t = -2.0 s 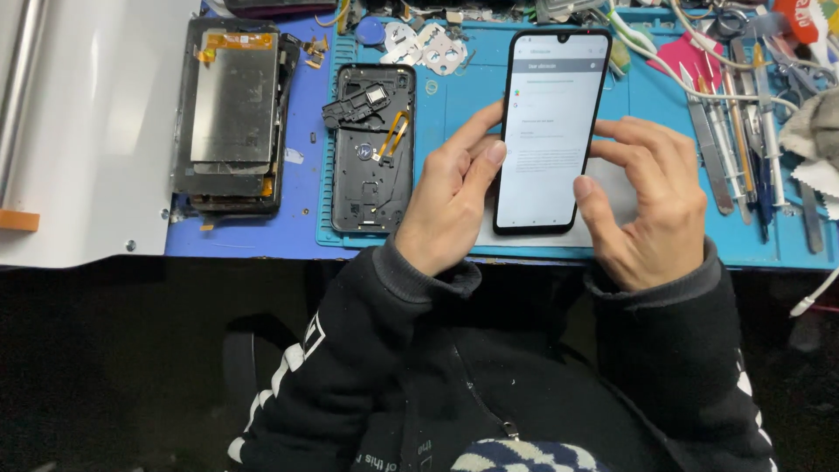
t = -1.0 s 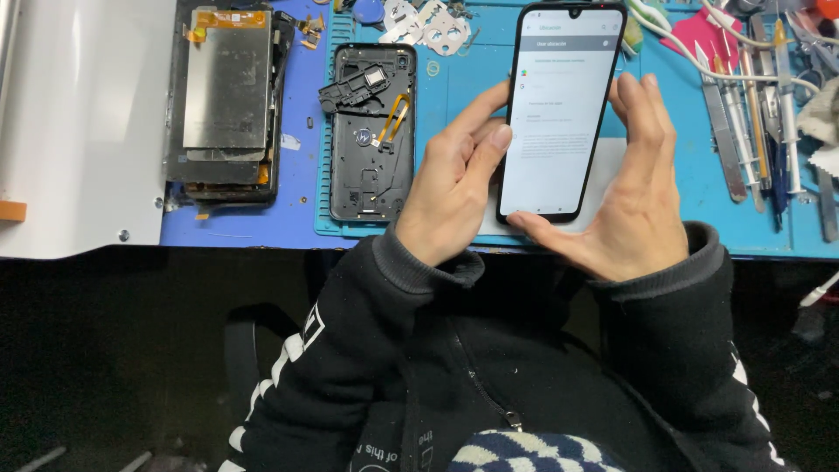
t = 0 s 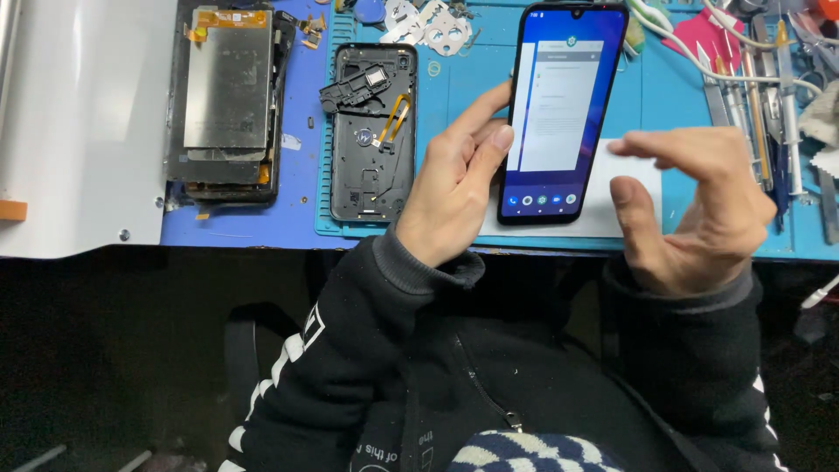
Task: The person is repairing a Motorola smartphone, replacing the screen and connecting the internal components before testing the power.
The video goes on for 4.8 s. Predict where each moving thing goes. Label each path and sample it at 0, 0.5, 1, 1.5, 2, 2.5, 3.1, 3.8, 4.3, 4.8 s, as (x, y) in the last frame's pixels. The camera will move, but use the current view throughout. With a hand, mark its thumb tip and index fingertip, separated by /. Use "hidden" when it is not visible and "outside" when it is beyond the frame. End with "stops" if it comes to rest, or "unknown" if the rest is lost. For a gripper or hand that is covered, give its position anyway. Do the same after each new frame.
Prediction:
right hand: (618, 173)/(653, 123) (571, 186)/(607, 110) (580, 192)/(600, 130) (560, 211)/(571, 142) (586, 182)/(609, 130) (618, 157)/(622, 142) (581, 178)/(610, 117) (604, 185)/(595, 164) (592, 185)/(582, 159) (588, 186)/(580, 162)

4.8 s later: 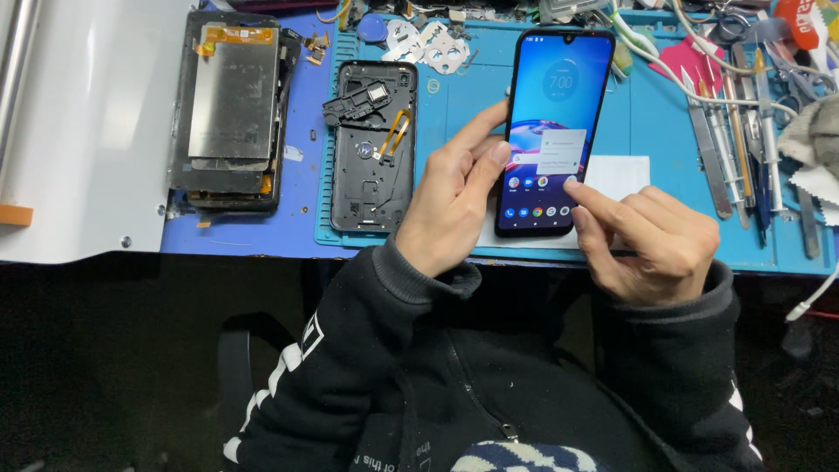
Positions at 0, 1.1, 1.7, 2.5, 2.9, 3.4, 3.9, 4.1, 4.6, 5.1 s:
right hand: (583, 204)/(576, 181) (579, 225)/(565, 204) (580, 242)/(562, 220) (583, 199)/(565, 173) (585, 177)/(566, 151) (594, 158)/(581, 130) (593, 136)/(579, 111) (605, 109)/(593, 77) (616, 93)/(604, 63) (591, 100)/(575, 65)

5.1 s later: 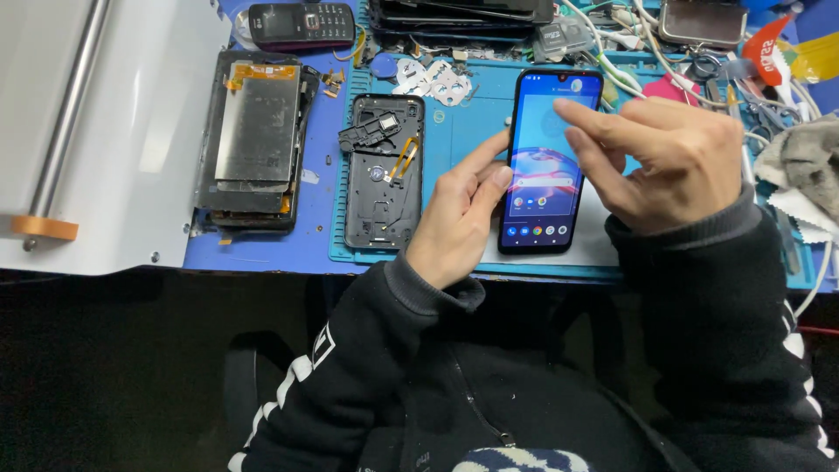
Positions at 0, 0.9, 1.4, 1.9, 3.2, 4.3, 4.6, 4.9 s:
right hand: (582, 130)/(567, 101) (570, 152)/(555, 123) (577, 190)/(561, 160) (569, 229)/(547, 197) (557, 268)/(527, 237) (553, 231)/(528, 205) (560, 224)/(538, 192) (561, 214)/(543, 181)

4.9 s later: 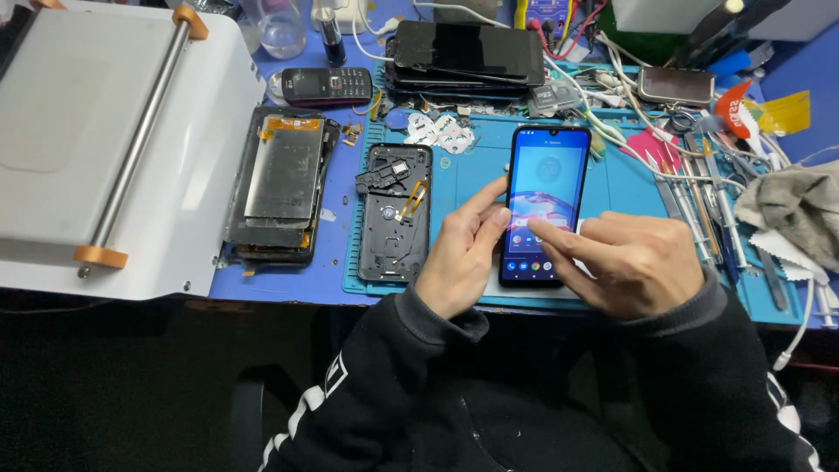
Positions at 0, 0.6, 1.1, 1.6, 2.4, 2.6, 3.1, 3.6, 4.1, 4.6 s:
right hand: (552, 249)/(534, 219) (554, 234)/(534, 203) (558, 217)/(541, 191) (555, 207)/(541, 180) (554, 185)/(538, 157) (559, 175)/(544, 149) (560, 175)/(543, 153) (544, 173)/(528, 148) (545, 167)/(527, 143) (545, 174)/(527, 150)

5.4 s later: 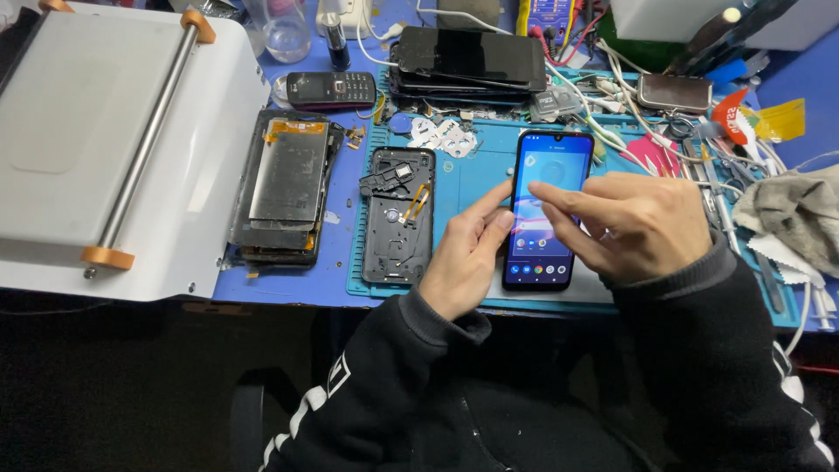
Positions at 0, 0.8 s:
right hand: (548, 208)/(530, 185) (548, 227)/(529, 200)

